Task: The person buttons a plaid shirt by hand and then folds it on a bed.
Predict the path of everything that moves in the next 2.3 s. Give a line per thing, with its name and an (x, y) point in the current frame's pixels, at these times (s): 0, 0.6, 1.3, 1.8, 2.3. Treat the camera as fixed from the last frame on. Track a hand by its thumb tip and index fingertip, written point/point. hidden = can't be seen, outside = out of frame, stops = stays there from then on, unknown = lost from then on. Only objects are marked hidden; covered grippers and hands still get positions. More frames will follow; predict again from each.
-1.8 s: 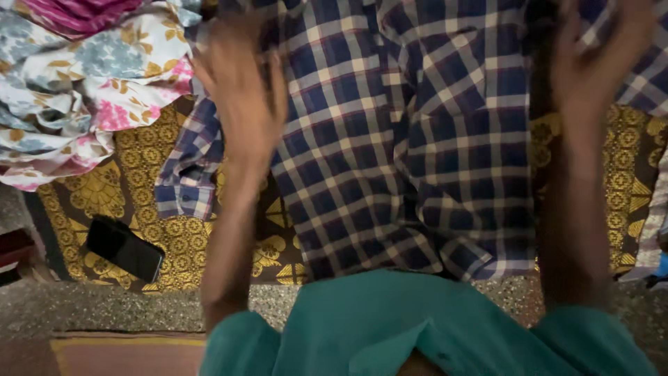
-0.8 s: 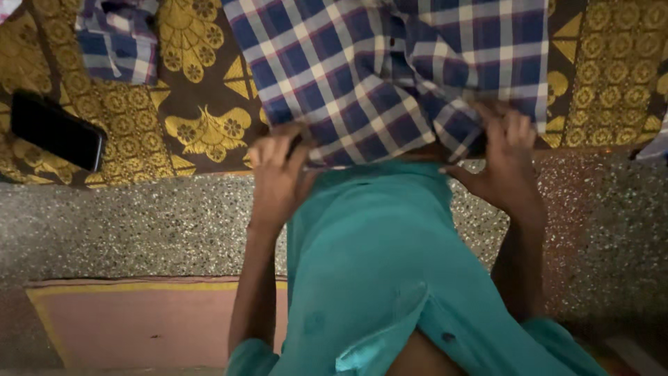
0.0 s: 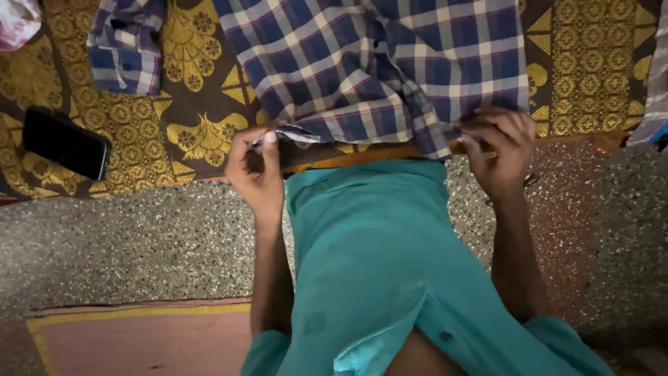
blue plaid shirt: (381, 57) (374, 68) (382, 80) (384, 73) (384, 73)
left hand: (270, 134)/(269, 133) (253, 159)/(252, 152) (361, 175)/(367, 161) (335, 135)/(329, 126) (317, 186)/(319, 176)
right hand: (457, 135)/(465, 128) (516, 129)/(510, 127) (442, 178)/(441, 166) (461, 126)/(466, 118) (474, 184)/(473, 174)

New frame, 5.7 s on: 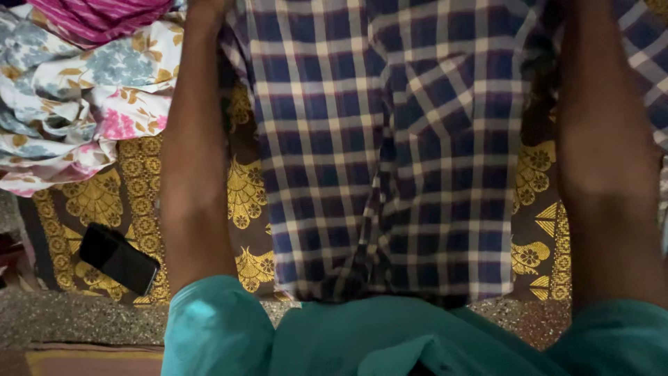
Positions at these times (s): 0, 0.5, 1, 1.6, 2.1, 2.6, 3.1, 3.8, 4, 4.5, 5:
blue plaid shirt: hidden (386, 156) (391, 199) (397, 247) (410, 255) (394, 261) (395, 266) (397, 273) (397, 274) (398, 284) (405, 289)

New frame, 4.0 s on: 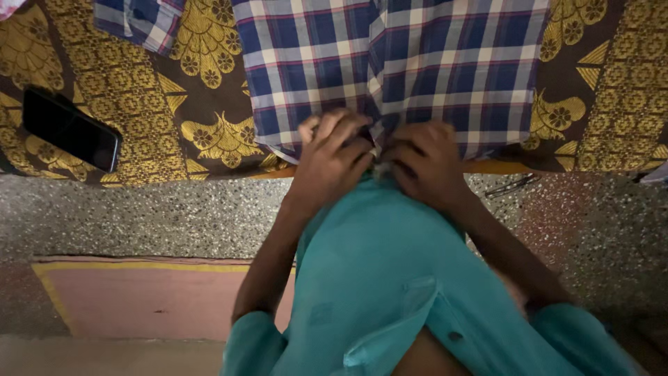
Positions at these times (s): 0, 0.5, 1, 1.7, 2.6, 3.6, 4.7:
blue plaid shirt: (386, 63) (388, 68) (396, 74) (401, 84) (397, 84) stops
left hand: (370, 156)/(367, 147) (373, 183)/(382, 170) (379, 135)/(380, 121) (391, 120)/(389, 113) (398, 130)/(390, 125) (398, 125)/(395, 124) (395, 130)/(393, 133)
right hand: (391, 165)/(392, 153) (508, 143)/(511, 131) (439, 163)/(442, 160) (397, 126)/(411, 119) (417, 136)/(419, 127) (404, 134)/(406, 127) (397, 142)/(406, 130)

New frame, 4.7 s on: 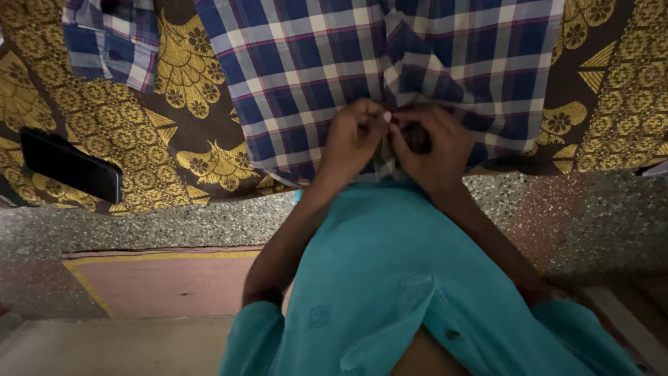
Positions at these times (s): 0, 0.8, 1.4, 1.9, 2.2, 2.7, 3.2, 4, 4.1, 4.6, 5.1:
left hand: (389, 113)/(387, 117) (377, 77)/(375, 72) (388, 71)/(380, 67) (391, 78)/(387, 77) (391, 79)/(388, 78) (385, 78)/(388, 78) (385, 73)/(386, 81) (383, 80)/(378, 86) (382, 79)/(376, 86) (383, 79)/(374, 88) (383, 80)/(370, 90)
right hand: (392, 127)/(400, 114) (401, 80)/(407, 71) (405, 77)/(409, 72) (404, 78)/(407, 71) (407, 79)/(407, 68) (396, 82)/(401, 66) (389, 85)/(401, 71) (386, 88)/(394, 74) (385, 87)/(395, 76) (392, 84)/(395, 72) (394, 87)/(400, 78)

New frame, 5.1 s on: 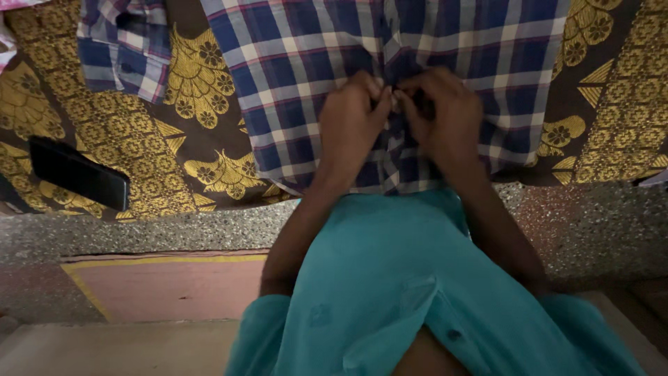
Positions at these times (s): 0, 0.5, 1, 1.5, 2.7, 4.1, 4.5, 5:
blue plaid shirt: (388, 76) (384, 65) (390, 42) (386, 34) (386, 34) (378, 28) stops
left hand: (389, 86)/(377, 96) (356, 7)/(360, 7) (379, 4)/(367, 6) (382, 3)/outside (378, 7)/(372, 7) outside outside outside
right hand: (400, 93)/(406, 84) (376, 33)/(398, 9) outside outside (388, 4)/outside outside outside outside

